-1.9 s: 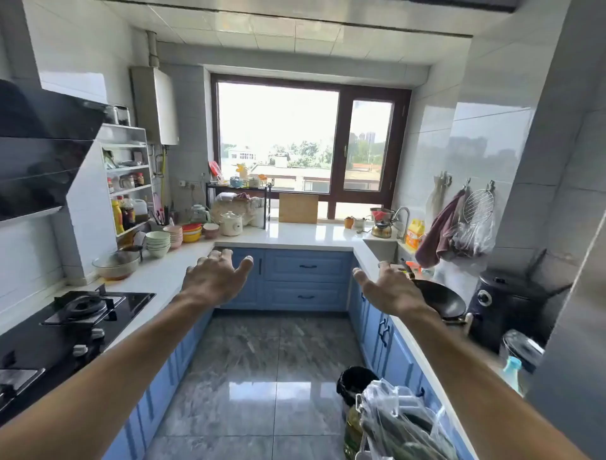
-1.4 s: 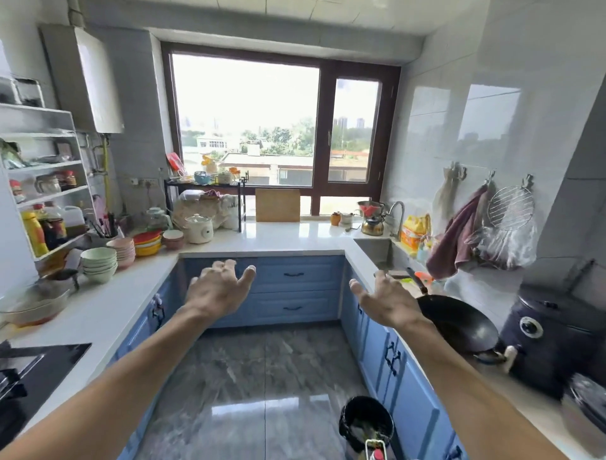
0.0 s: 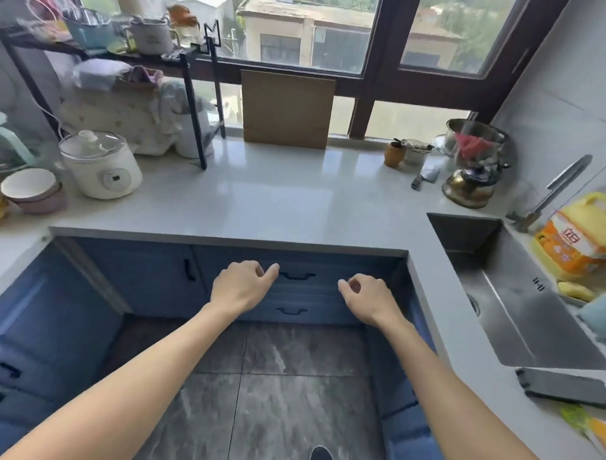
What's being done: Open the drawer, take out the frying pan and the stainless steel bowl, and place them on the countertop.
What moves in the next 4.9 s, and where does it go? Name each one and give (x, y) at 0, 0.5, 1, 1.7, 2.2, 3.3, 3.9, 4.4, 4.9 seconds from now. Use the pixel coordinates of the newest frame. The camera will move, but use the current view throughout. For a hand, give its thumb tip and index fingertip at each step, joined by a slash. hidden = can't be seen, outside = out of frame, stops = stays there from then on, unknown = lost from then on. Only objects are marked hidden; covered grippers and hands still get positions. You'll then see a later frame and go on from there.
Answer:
blue drawer with wire rack: (297, 275) (297, 275) (297, 277) (296, 294) (295, 324) (295, 354) (277, 358) stops
left hand: (278, 262)/(265, 282) (298, 273)/(287, 280) (294, 274)/(289, 281) (289, 296)/(286, 299) (292, 328)/(286, 335) (289, 360)/(282, 368) (275, 292)/(267, 299) (254, 279)/(234, 279) (251, 301)/(237, 292)
right hand: (340, 279)/(347, 289) (310, 275)/(312, 284) (305, 278)/(306, 282) (306, 296)/(307, 301) (305, 328)/(307, 335) (305, 361)/(307, 371) (309, 298)/(312, 303) (288, 278)/(296, 277) (294, 288)/(298, 280)

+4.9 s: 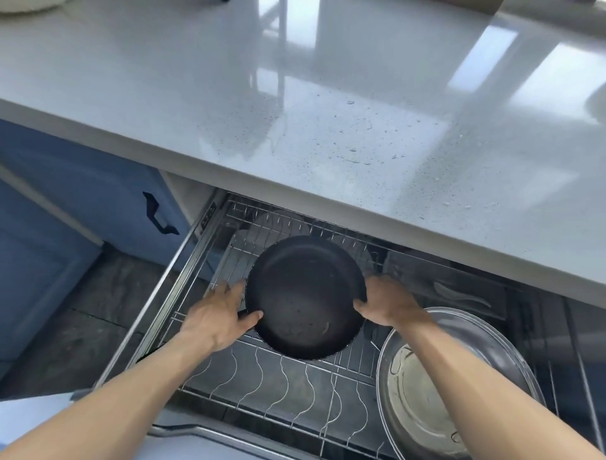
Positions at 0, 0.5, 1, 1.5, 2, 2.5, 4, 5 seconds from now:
black frying pan: (305, 298) (304, 294) (318, 309) (420, 150) outside (338, 84) (325, 83) (325, 83)
stainless steel bowl with two handles: (456, 389) (456, 389) (456, 389) (456, 389) (456, 389) (456, 389) (450, 401) (445, 383)
left hand: (263, 307)/(243, 275) (252, 306)/(239, 275) (233, 307)/(233, 268) unknown
right hand: (354, 300)/(363, 281) (365, 292)/(360, 269) (403, 319)/(400, 301) outside outside (416, 115)/(419, 103) (538, 435)/(553, 426) (586, 456)/(572, 437)

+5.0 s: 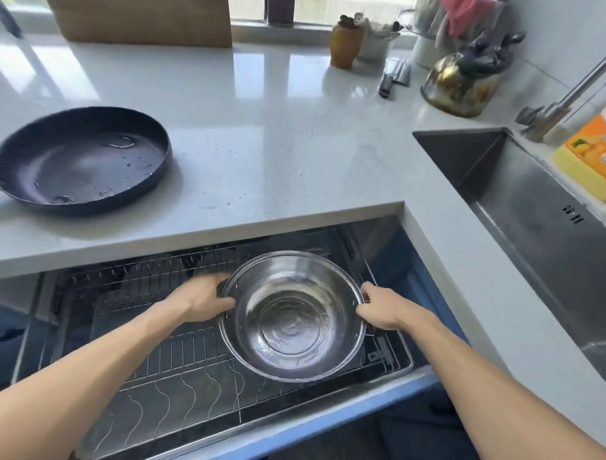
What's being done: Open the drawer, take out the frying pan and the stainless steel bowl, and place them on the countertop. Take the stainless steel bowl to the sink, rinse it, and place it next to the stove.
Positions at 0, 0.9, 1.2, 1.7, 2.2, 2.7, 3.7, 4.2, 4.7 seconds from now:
blue drawer with wire rack: (237, 427) (237, 427) (237, 427) (237, 427) (237, 427) (237, 427) (237, 427) outside (223, 358)
stainless steel bowl with two handles: (293, 316) (306, 148) (288, 141) (287, 154) (292, 143) stops
left hand: (233, 301)/(230, 273) (201, 96)/(215, 84) (208, 102)/(210, 98) (219, 124)/(216, 122) (189, 47)/(164, 47) unknown
right hand: (363, 308)/(361, 302) (414, 107)/(408, 111) (366, 111)/(361, 117) (353, 130)/(350, 133) (377, 65)/(395, 59) outside/(593, 56) outside (254, 426)/(265, 420) (248, 338)/(252, 344)

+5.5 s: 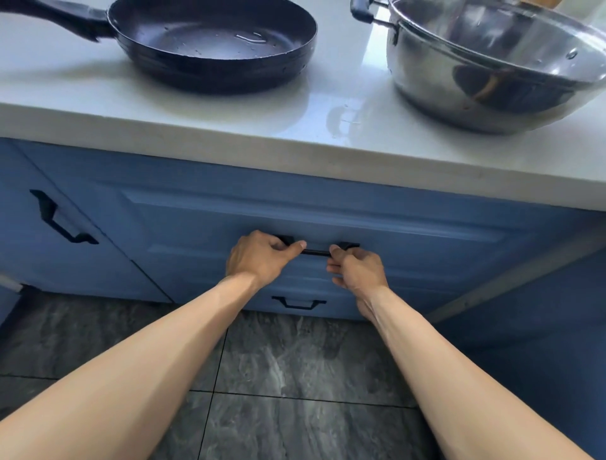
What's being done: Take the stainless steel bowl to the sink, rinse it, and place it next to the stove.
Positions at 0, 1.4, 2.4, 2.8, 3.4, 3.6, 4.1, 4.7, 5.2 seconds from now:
stainless steel bowl with two handles: (497, 62) (497, 62) (472, 76) (492, 56) outside outside outside outside outside

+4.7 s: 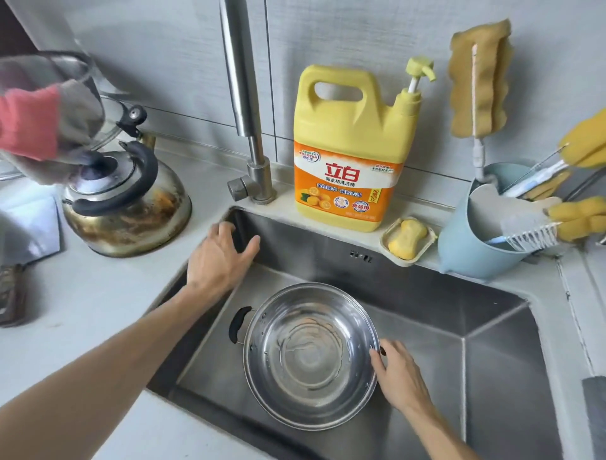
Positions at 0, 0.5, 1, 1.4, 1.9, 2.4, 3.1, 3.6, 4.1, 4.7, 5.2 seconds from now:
stainless steel bowl with two handles: (312, 356) (312, 357) (312, 357) (307, 339) (302, 323) (290, 332) (302, 364) (303, 366) (301, 365) (302, 365) (305, 324)
left hand: (258, 237)/(232, 230) (235, 185)/(225, 205) (260, 325)/(251, 303) (248, 322)/(246, 312) (235, 323)/(229, 313) (225, 336)/(224, 326) (247, 325)/(242, 321) (235, 207)/(227, 215) (247, 199)/(231, 197) (240, 348)/(245, 324) (245, 308)/(246, 282)
right hand: (374, 350)/(377, 357) (376, 348)/(376, 351) (374, 346)/(374, 347) (372, 326)/(375, 329) (371, 342)/(380, 352) (360, 319)/(368, 324) (366, 345)/(371, 358) (364, 349)/(368, 361) (364, 347)/(370, 361) (364, 352)/(378, 365) (373, 325)/(383, 335)

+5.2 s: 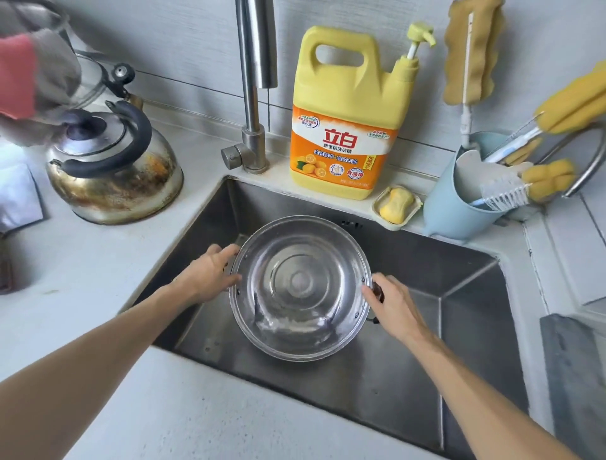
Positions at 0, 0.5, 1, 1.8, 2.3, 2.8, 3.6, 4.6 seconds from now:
stainless steel bowl with two handles: (300, 288) (327, 252) (332, 241) (412, 244) hidden hidden hidden hidden
left hand: (241, 275)/(241, 252) (245, 250)/(239, 218) (239, 252)/(220, 229) (235, 136)/(242, 133) unknown
right hand: (365, 286)/(374, 293) (410, 269)/(423, 268) (435, 277)/(452, 271) outside unknown

